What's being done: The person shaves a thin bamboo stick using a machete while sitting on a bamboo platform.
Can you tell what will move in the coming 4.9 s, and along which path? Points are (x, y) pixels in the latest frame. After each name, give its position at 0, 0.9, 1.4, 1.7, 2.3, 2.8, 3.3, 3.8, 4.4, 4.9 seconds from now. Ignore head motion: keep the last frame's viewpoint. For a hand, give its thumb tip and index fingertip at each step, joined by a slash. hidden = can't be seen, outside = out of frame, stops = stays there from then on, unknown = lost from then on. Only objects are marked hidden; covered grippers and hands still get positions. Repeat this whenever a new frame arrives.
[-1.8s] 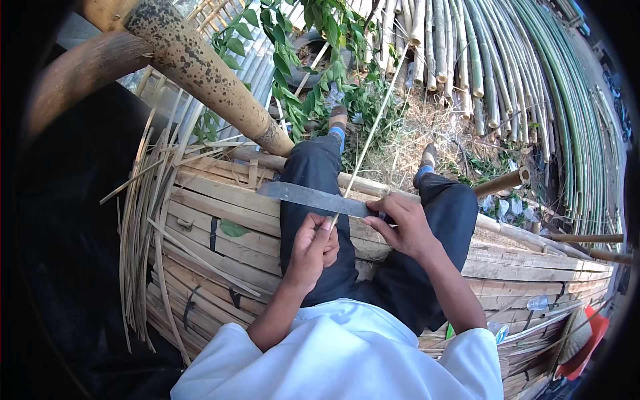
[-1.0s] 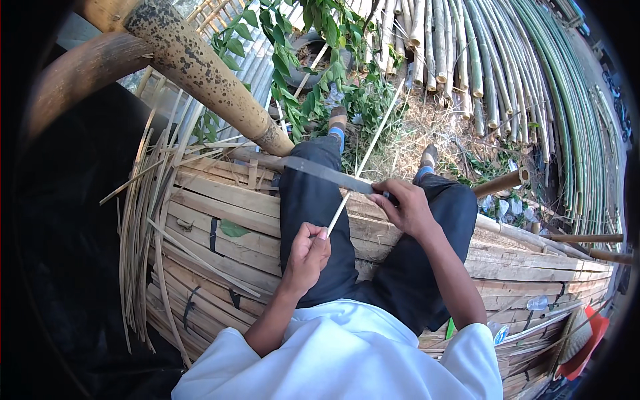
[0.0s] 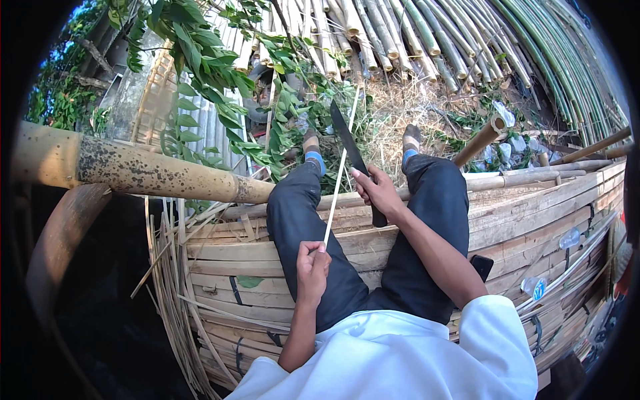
machete with black handle: (357, 160) (366, 142) (337, 174) (338, 175) (354, 145) (346, 154) (366, 147) (348, 164) (342, 167) (371, 146)
thin bamboo stick: (341, 168) (353, 128) (353, 124) (353, 125) (351, 124) (347, 130) (362, 151) (346, 166) (332, 198) (316, 206)
left hand: (322, 243)/(321, 245) (350, 197)/(355, 203) (333, 182)/(335, 184) (332, 184)/(332, 185) (334, 182)/(342, 190) (330, 180)/(339, 186) (348, 186)/(355, 188) (347, 194)/(341, 168) (345, 185)/(345, 178) (319, 187)/(316, 182)
right hand: (352, 171)/(357, 179) (369, 151)/(357, 158) (347, 184)/(351, 171) (348, 182)/(352, 171) (362, 155)/(362, 167) (355, 161)/(355, 172) (355, 160)/(361, 170) (343, 179)/(354, 190) (344, 181)/(350, 199) (361, 156)/(357, 163)

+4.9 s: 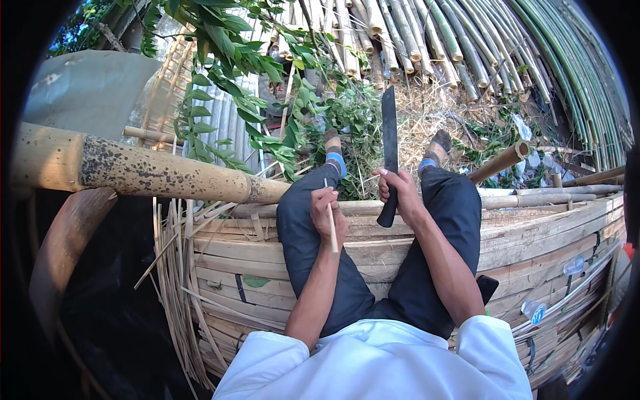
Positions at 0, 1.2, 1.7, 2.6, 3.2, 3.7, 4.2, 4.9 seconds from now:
machete with black handle: (391, 157) (388, 151) (340, 178) (353, 170) (354, 170) (355, 172) stops
thin bamboo stick: (331, 215) (334, 193) (332, 198) (332, 205) stops
right hand: (381, 166)/(375, 173) (384, 165)/(390, 144) (358, 194)/(352, 179) (368, 185)/(363, 174) (370, 183)/(365, 170) stops

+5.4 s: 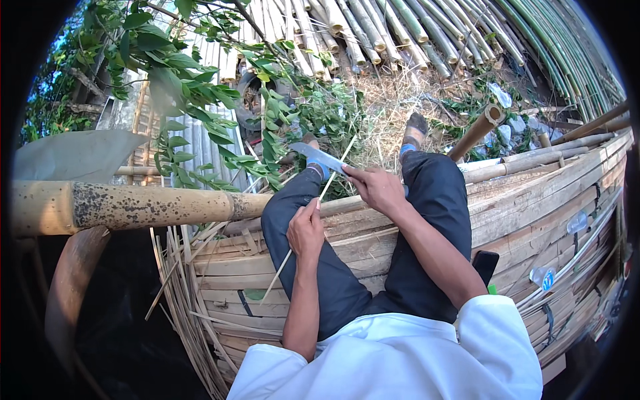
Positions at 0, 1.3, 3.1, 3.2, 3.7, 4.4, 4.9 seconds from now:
machete with black handle: (338, 166) (335, 159) (361, 137) (359, 134) (317, 177) (351, 142) (326, 178)
right hand: (352, 176)/(346, 166) (351, 172)/(344, 158) (367, 157)/(364, 145) (368, 152)/(366, 140) (341, 188)/(330, 174) (354, 168)/(347, 157) (350, 179)/(343, 168)

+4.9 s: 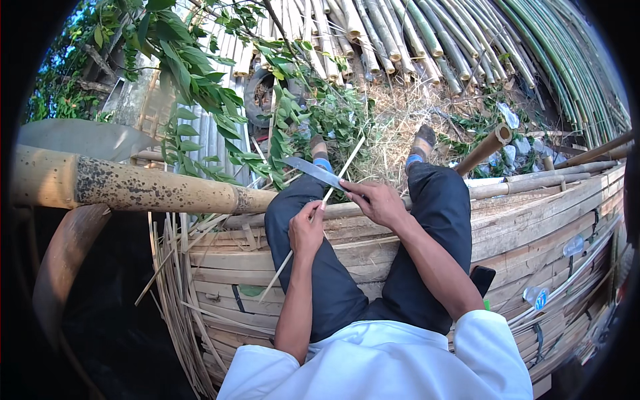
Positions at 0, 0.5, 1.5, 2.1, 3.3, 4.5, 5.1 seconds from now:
machete with black handle: (333, 181) (354, 156) (342, 171) (342, 172) (358, 156) (321, 197) (342, 167)
right hand: (356, 185)/(350, 173) (362, 177)/(358, 166) (356, 185)/(350, 173) (363, 178)/(358, 167) (368, 172)/(365, 160) (342, 205)/(333, 191) (359, 180)/(354, 168)

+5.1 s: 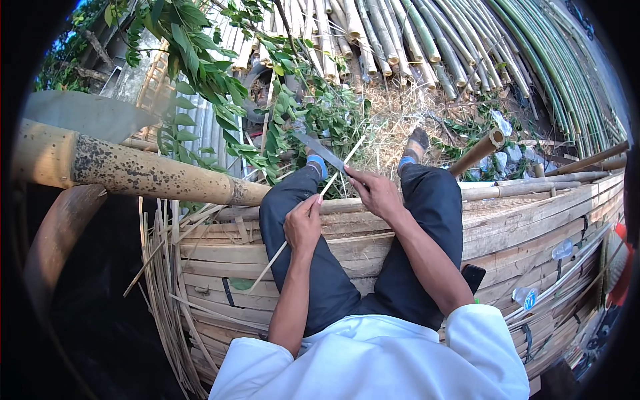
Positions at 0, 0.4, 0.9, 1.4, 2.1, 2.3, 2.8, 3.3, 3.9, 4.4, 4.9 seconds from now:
machete with black handle: (337, 163) (326, 186) (344, 157) (338, 166) (347, 157) (366, 144) (382, 144) (321, 181) (334, 165) (323, 180) (324, 180)
left hand: (318, 196)/(316, 193) (320, 197)/(318, 194) (320, 196)/(319, 193) (320, 197)/(318, 194) (318, 198)/(316, 195) (320, 198)/(317, 195) (318, 196)/(316, 194) (315, 190)/(315, 200) stops
right hand: (354, 177)/(349, 165) (346, 192)/(340, 179) (354, 177)/(349, 165) (355, 178)/(351, 167) (361, 170)/(358, 158) (370, 159)/(369, 149) (383, 151)/(383, 144) (344, 189)/(337, 171) (348, 185)/(341, 170) (341, 192)/(333, 178) (342, 192)/(334, 177)

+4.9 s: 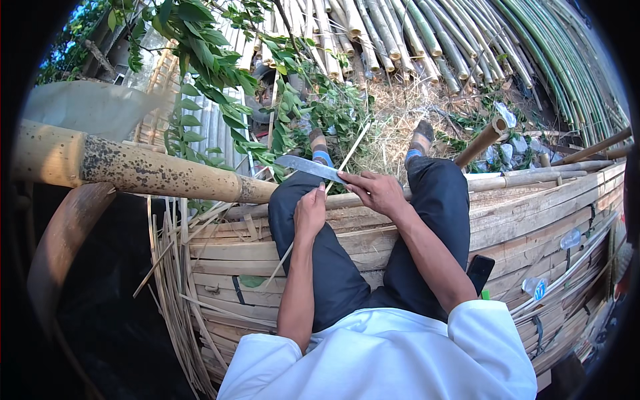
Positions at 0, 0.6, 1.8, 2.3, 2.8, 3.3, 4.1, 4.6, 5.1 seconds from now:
machete with black handle: (331, 174) (330, 174) (369, 142) (322, 179) (326, 178) (326, 178) (327, 179) (381, 131) (347, 146)
right hand: (349, 185)/(340, 171) (355, 180)/(347, 165) (372, 155)/(371, 142) (345, 192)/(334, 176) (349, 188)/(338, 173) (349, 189)/(338, 174) (355, 181)/(345, 167) (385, 142)/(383, 130) (360, 162)/(357, 147)

